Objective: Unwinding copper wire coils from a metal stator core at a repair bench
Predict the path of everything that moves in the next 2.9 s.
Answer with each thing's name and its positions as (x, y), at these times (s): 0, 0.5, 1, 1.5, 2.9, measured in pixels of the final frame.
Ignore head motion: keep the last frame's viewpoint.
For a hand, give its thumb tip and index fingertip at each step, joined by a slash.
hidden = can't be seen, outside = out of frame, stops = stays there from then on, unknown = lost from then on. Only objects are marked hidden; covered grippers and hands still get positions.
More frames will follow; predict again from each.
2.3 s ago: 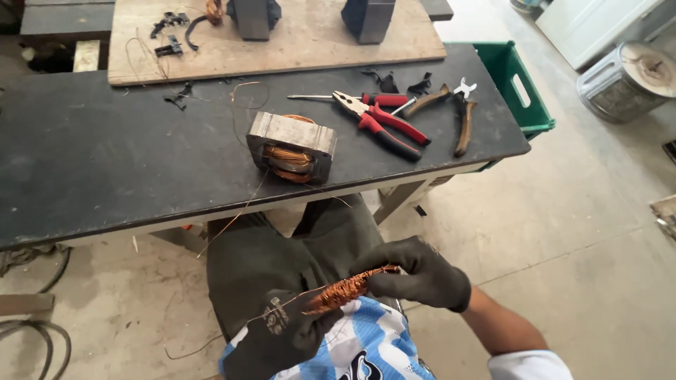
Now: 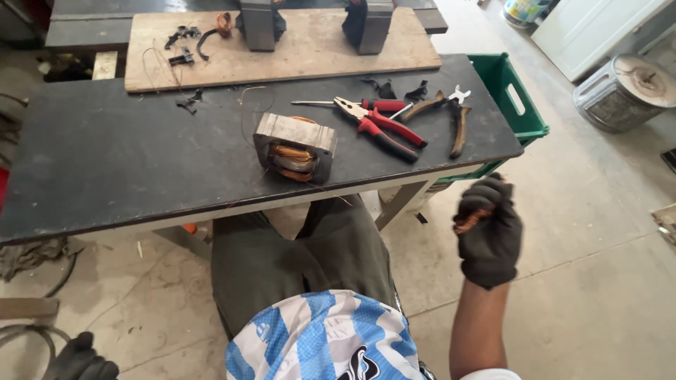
wound copper wire bundle: (474, 216) (505, 235) (400, 236) (366, 243) (316, 235)
right hand: (510, 181)/(506, 176) (540, 197)/(540, 196) (421, 206)/(399, 199) (343, 270)/(332, 232) (304, 271)/(311, 275)

